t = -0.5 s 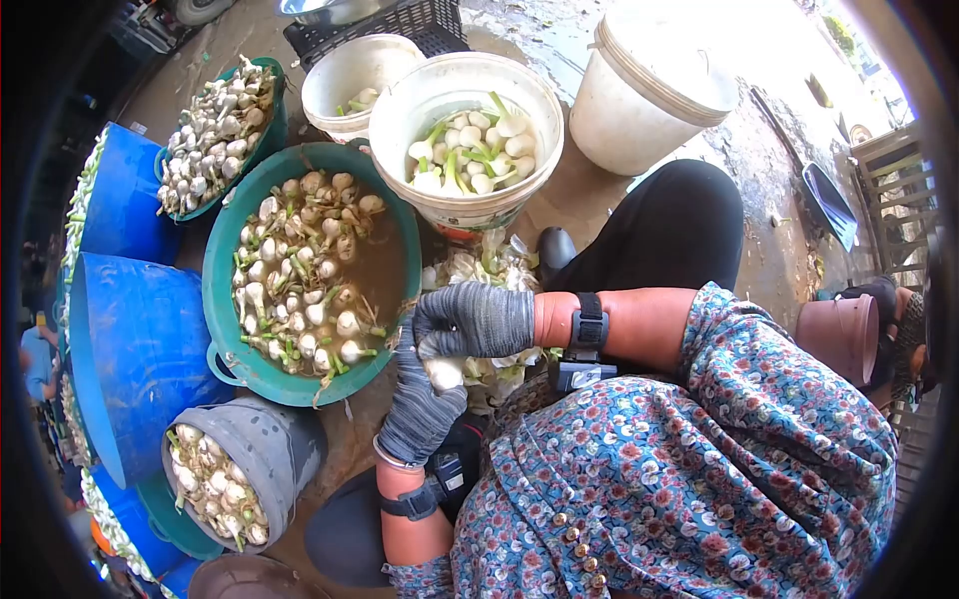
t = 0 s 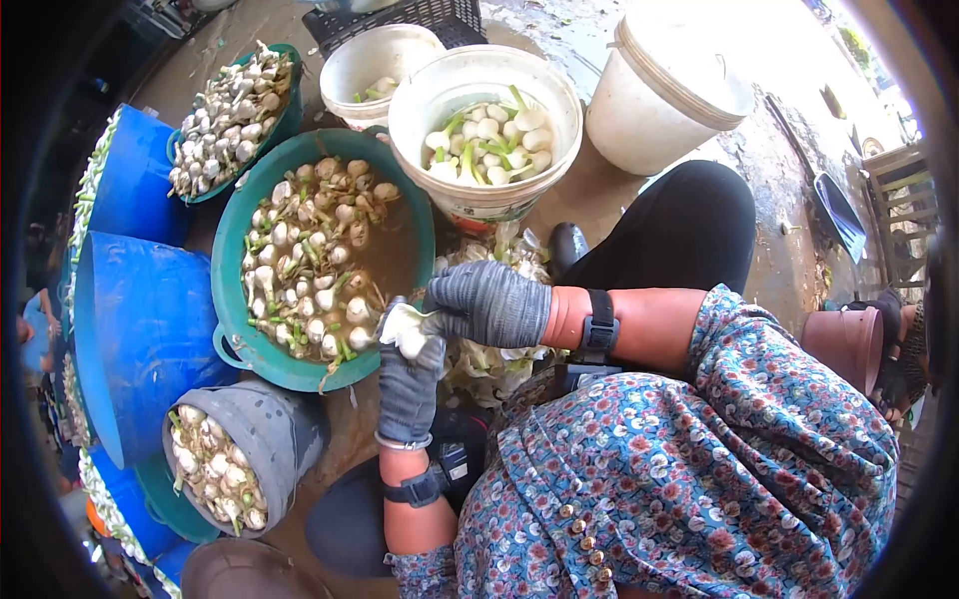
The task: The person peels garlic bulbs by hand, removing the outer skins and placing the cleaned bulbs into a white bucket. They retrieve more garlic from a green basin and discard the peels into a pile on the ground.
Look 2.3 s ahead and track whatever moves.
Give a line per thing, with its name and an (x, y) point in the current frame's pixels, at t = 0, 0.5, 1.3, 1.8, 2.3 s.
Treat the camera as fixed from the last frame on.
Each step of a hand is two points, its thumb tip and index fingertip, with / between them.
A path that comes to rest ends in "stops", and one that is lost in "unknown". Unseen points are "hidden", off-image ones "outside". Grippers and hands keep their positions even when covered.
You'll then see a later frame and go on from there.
white garlic bulb with green stem: (406, 334) (437, 334) (529, 75) hidden hidden
unpeeled garlic bulb: (358, 310) (358, 310) (358, 310) (358, 310) (339, 315)
left hand: (439, 346)/(396, 304) (457, 344)/(430, 300) (438, 294)/(406, 257) (284, 369)/(275, 351) (304, 353)/(328, 340)
right hand: (434, 321)/(435, 305) (451, 272)/(459, 267) (556, 104)/(536, 130) (336, 267)/(352, 267) (369, 320)/(370, 306)

